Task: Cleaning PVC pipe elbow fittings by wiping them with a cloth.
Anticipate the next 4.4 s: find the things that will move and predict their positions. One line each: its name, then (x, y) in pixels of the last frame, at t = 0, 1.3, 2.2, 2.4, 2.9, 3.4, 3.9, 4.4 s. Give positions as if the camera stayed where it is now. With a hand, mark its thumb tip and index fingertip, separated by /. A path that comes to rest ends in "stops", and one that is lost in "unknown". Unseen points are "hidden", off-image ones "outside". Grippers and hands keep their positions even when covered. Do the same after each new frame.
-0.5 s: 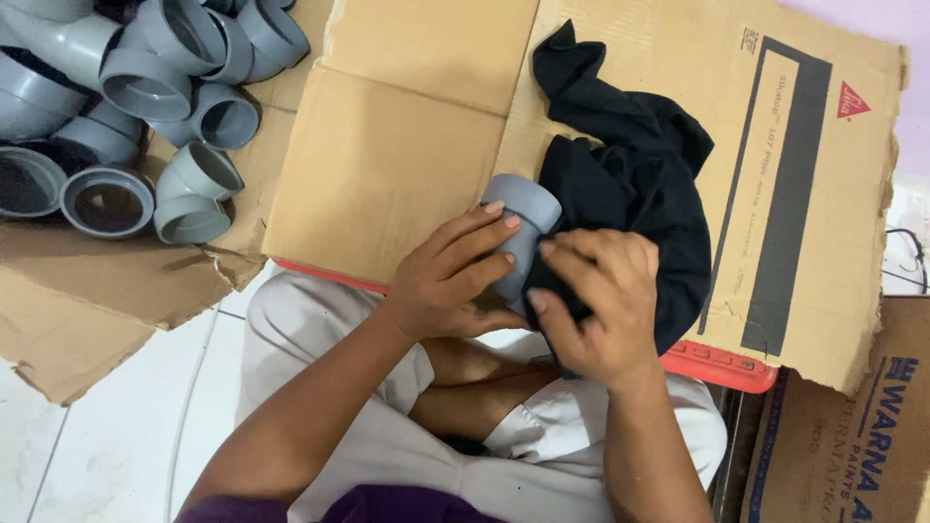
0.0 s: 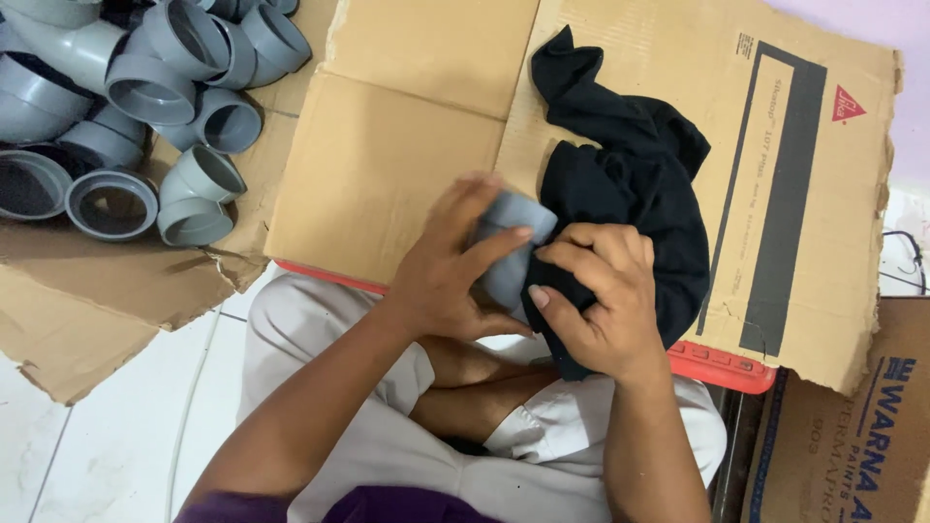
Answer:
gray PVC elbow fitting: (511, 247) (525, 249) (523, 249) (521, 246) (518, 252) (529, 258) stops
left hand: (546, 327)/(533, 227) (535, 299)/(525, 232) (519, 304)/(525, 204) (517, 296)/(526, 204) (516, 295)/(535, 215) (522, 325)/(523, 226) (516, 311)/(525, 228) (519, 332)/(518, 214)
right hand: (532, 283)/(535, 252) (534, 278)/(542, 245) (537, 284)/(521, 261) (516, 301)/(499, 269) (557, 281)/(528, 261) (574, 276)/(563, 254) (520, 293)/(518, 261) (581, 267)/(585, 233)

